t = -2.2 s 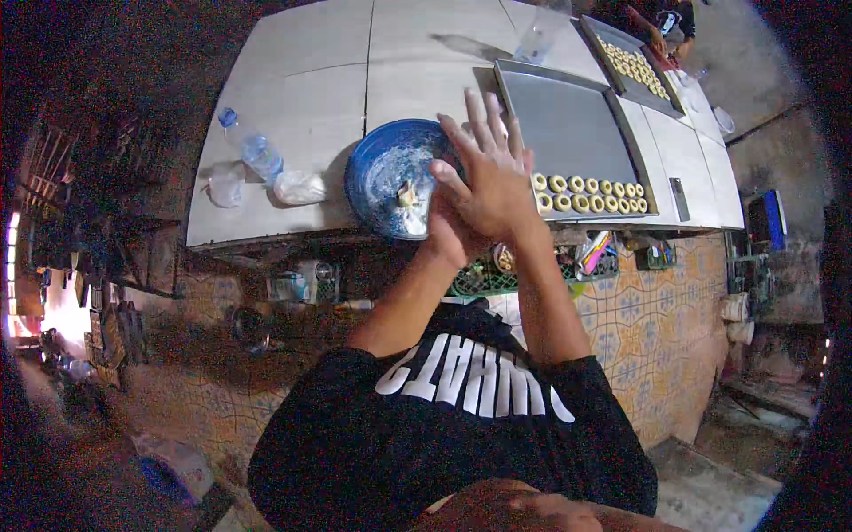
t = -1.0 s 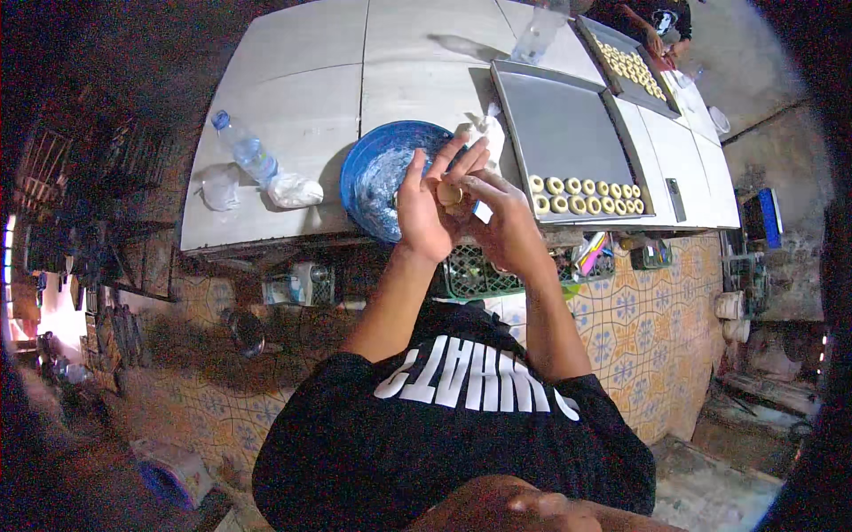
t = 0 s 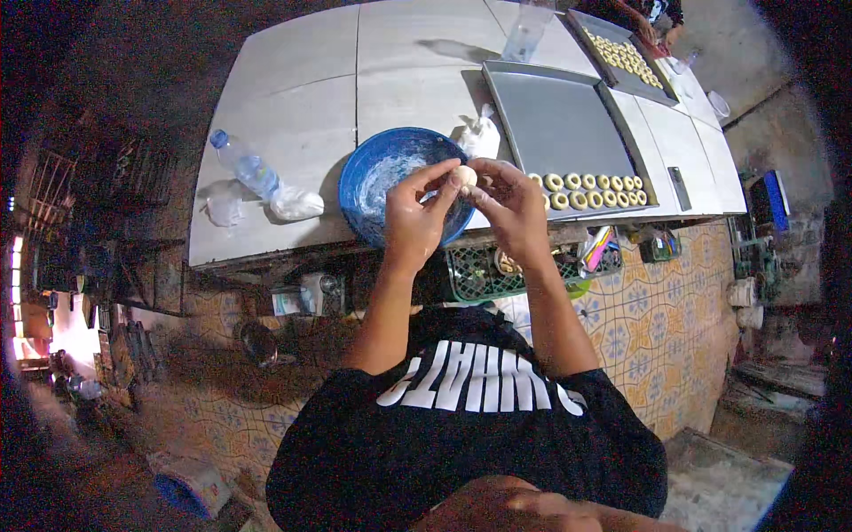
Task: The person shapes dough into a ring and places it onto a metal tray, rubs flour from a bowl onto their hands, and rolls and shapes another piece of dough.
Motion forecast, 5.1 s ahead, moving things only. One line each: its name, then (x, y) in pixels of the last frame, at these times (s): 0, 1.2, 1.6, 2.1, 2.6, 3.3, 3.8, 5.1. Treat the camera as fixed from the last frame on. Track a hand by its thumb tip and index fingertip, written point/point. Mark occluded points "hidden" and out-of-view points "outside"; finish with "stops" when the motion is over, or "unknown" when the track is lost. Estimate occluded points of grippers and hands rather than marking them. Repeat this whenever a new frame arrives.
small pale dough ball: (463, 177) (483, 169) (494, 161) (485, 179) (503, 173) (469, 153) (476, 146) (452, 151)
left hand: (461, 179)/(456, 162) (464, 165)/(462, 155) (501, 167)/(488, 149) (482, 179)/(475, 178) (499, 165)/(496, 145) (465, 169)/(464, 138) (481, 160)/(469, 133) (471, 162)/(450, 142)
right hand: (465, 190)/(469, 168) (497, 171)/(489, 158) (502, 170)/(496, 160) (497, 195)/(484, 177) (507, 184)/(493, 191) (481, 147)/(457, 170) (487, 125)/(470, 128) (471, 137)/(466, 140)

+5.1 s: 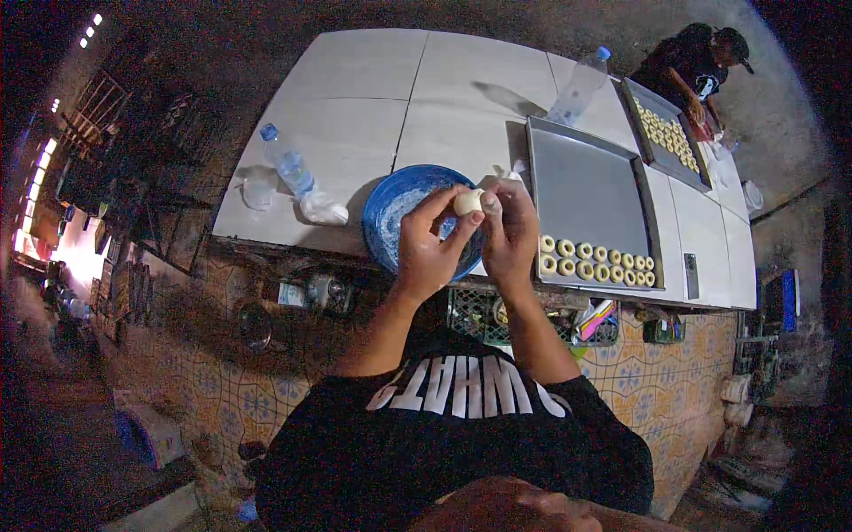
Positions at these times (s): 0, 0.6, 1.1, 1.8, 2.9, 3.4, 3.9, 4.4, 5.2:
small pale dough ball: (469, 202) hidden hidden hidden (419, 217) (437, 208) (427, 205) (429, 217) hidden
left hand: (482, 216)/(469, 194) (409, 206)/(414, 209) (413, 237)/(412, 233) (413, 238)/(414, 237) (417, 199)/(437, 200) (424, 216)/(442, 195) (423, 210)/(437, 195) (430, 220)/(440, 213) (447, 218)/(462, 206)
right hand: (488, 194)/(485, 194) (450, 224)/(437, 209) (425, 237)/(427, 232) (427, 231)/(431, 228) (426, 221)/(433, 201) (446, 211)/(451, 200) (438, 217)/(437, 201) (427, 218)/(437, 200) (446, 240)/(456, 206)

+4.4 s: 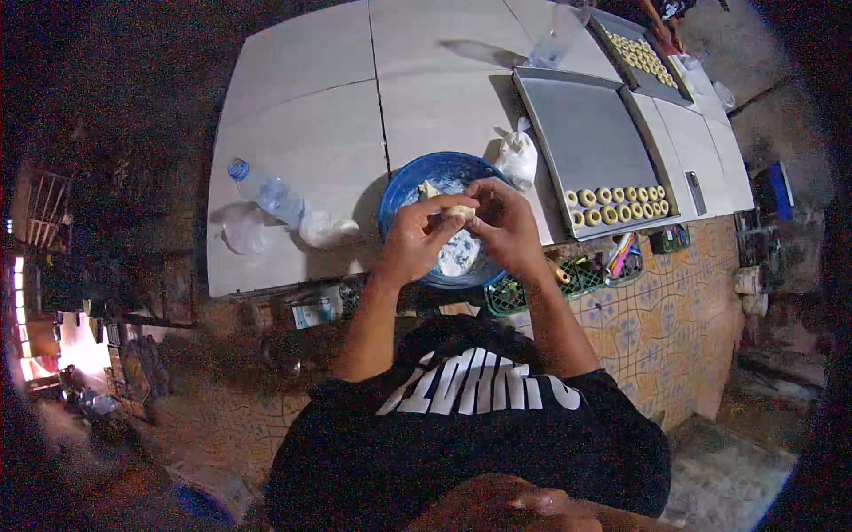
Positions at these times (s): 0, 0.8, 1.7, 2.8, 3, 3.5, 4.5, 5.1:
small pale dough ball: (461, 213) hidden (586, 208) (604, 211) (605, 208) (610, 196) hidden hidden
left hand: (466, 218)/(470, 204) (478, 207)/(489, 188) (585, 213)/(576, 195) (603, 213)/(591, 195) (601, 211)/(595, 193) (612, 200)/(602, 180) (699, 258)/(693, 171) (708, 235)/(685, 130)
right hand: (458, 215)/(463, 191) (486, 233)/(492, 195) (603, 218)/(599, 199) (610, 229)/(612, 208) (605, 218)/(604, 198) (617, 201)/(603, 192) (712, 230)/(677, 147) (733, 217)/(680, 123)

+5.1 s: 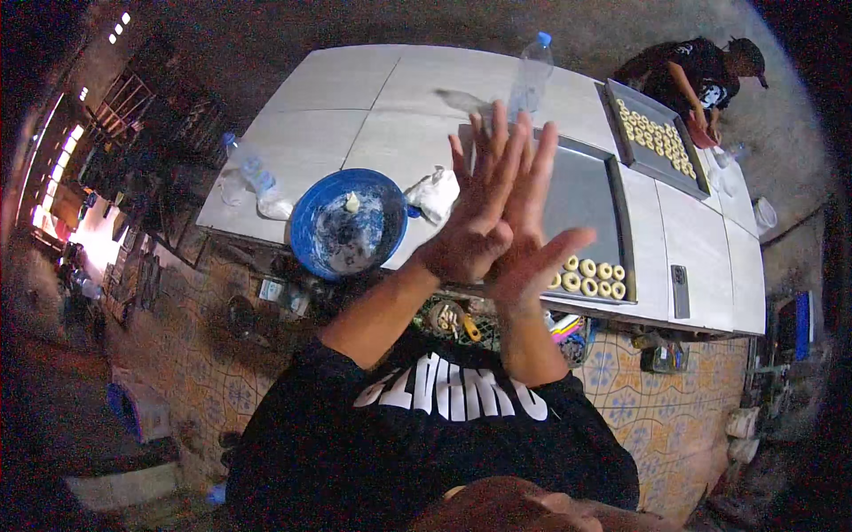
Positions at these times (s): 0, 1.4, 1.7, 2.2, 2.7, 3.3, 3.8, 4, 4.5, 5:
left hand: (518, 247)/(508, 120) (538, 225)/(536, 129) (550, 253)/(553, 154) (544, 246)/(551, 169) (545, 261)/(554, 195) (546, 254)/(550, 193) (539, 248)/(546, 186) (522, 221)/(521, 168) (519, 225)/(516, 177) (535, 255)/(542, 192)
right hand: (604, 242)/(537, 127) (590, 256)/(538, 162) (591, 260)/(544, 171) (603, 258)/(567, 171) (603, 242)/(568, 172) (574, 227)/(546, 180) (546, 229)/(536, 184) (557, 235)/(528, 181) (559, 241)/(539, 173) (552, 226)/(539, 170)

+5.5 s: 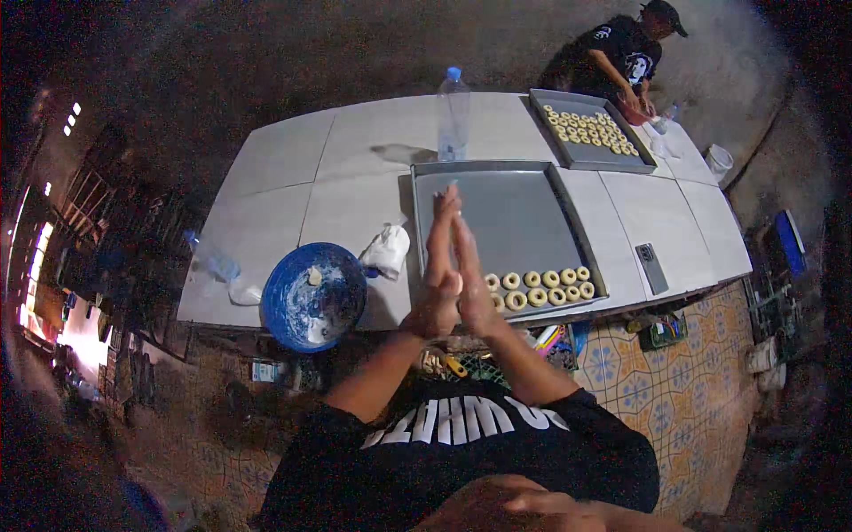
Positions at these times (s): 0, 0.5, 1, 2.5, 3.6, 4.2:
left hand: (442, 280)/(452, 205) (411, 218)/(441, 174) (403, 233)/(430, 179) (421, 230)/(454, 190) (481, 237)/(492, 201) (459, 242)/(494, 226)
right hand: (483, 270)/(462, 214) (434, 335)/(397, 224) (428, 294)/(398, 179) (438, 314)/(422, 229) (443, 326)/(448, 223) (469, 353)/(454, 249)

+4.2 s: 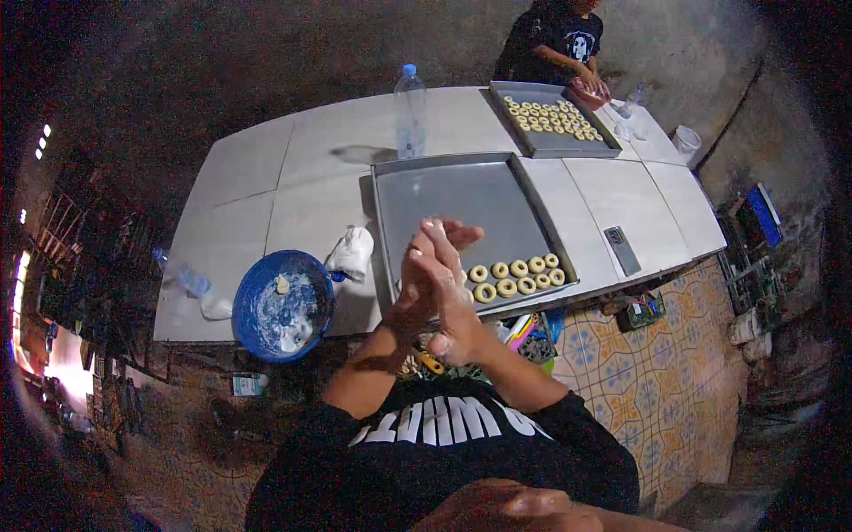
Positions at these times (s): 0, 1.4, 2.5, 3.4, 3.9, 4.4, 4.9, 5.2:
left hand: (418, 239)/(454, 220) (464, 275)/(470, 218) (456, 261)/(449, 197) (469, 274)/(458, 211) (467, 283)/(469, 204) (451, 266)/(447, 195) (462, 275)/(458, 205) (444, 267)/(436, 199)
right hand: (434, 349)/(413, 245) (472, 275)/(479, 205) (500, 276)/(469, 208) (514, 259)/(484, 190) (505, 260)/(477, 199) (483, 295)/(466, 213) (503, 302)/(482, 211) (487, 296)/(467, 216)

